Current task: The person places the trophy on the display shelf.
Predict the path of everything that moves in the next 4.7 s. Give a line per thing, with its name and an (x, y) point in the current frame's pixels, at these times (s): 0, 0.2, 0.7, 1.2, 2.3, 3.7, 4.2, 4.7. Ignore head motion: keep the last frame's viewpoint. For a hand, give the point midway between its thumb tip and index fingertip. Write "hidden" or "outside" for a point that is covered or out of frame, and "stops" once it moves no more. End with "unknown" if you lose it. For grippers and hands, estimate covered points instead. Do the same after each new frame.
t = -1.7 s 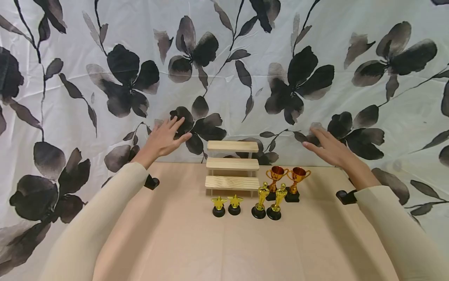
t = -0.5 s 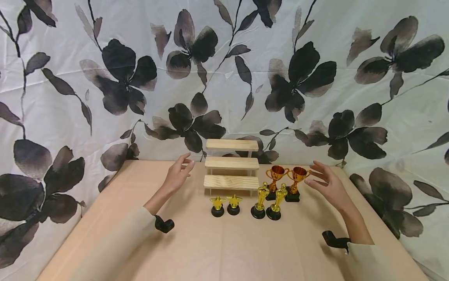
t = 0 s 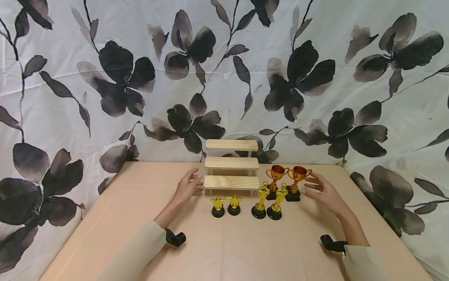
orange-gold cup trophy: (297, 182) (297, 182) (297, 182) (296, 182) (297, 185) (305, 175) (307, 174) (307, 170)
left hand: (204, 172) (206, 174) (212, 178) stops
right hand: (312, 180) (310, 182) (305, 186) (301, 186) (299, 191) (306, 180) (307, 179) (307, 176)

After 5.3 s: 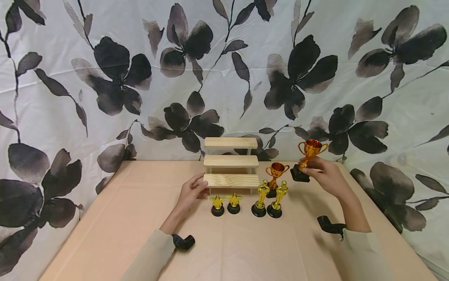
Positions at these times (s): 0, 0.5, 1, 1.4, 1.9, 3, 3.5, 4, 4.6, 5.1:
orange-gold cup trophy: (308, 158) (308, 151) (298, 141) (283, 132) (263, 127) (243, 122) (231, 122) (222, 124) (216, 126) (214, 125)
right hand: (307, 166) (308, 158) (299, 148) (285, 141) (266, 137) (246, 131) (234, 130) (225, 131) (219, 134) (218, 132)

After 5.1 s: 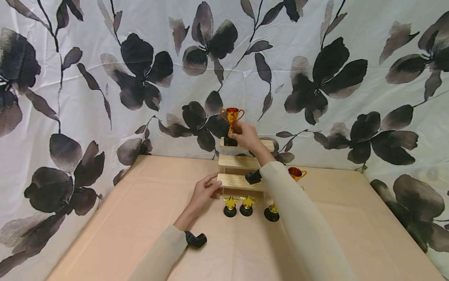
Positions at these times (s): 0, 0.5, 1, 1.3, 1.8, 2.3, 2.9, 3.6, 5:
orange-gold cup trophy: (294, 177) (294, 177) (294, 177) (294, 177) (294, 177) (294, 177) (294, 177) (294, 177) (294, 193)
right hand: (235, 132) (237, 132) (240, 134) (249, 130) (269, 128) (288, 141) (313, 160) (314, 178) (302, 195)

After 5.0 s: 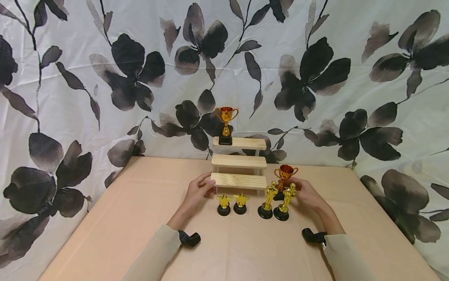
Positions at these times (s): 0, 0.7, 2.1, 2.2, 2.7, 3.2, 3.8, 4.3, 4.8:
orange-gold cup trophy: (283, 180) (284, 179) (286, 178) (287, 177) (288, 175) (289, 170) (289, 157) (288, 146) (279, 141)
right hand: (294, 190) (288, 186) (287, 183) (287, 182) (288, 180) (289, 175) (289, 163) (288, 152) (280, 149)

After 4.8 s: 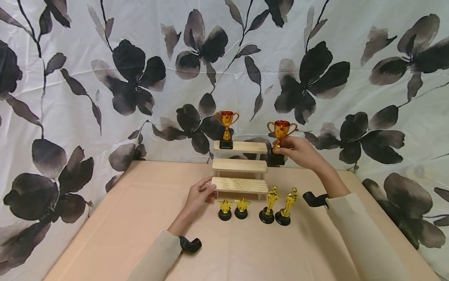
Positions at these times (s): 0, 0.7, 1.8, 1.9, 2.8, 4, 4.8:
orange-gold cup trophy: (279, 140) (271, 132) (255, 126) stops
right hand: (281, 149) (272, 140) (258, 132) (257, 132) (254, 133) (257, 133) (272, 133)

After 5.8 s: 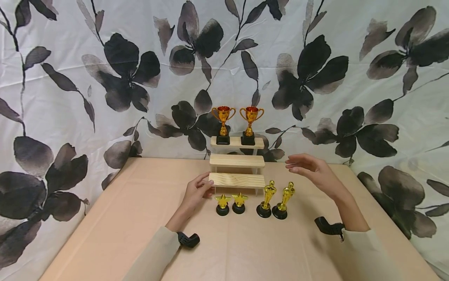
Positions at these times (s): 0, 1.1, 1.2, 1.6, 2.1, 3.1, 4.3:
gold figure statuette trophy: (285, 201) (285, 201) (285, 201) (285, 200) (285, 200) (285, 198) (290, 180)
right hand: (296, 164) (286, 200) (286, 202) (284, 207) (284, 207) (285, 205) (288, 187)

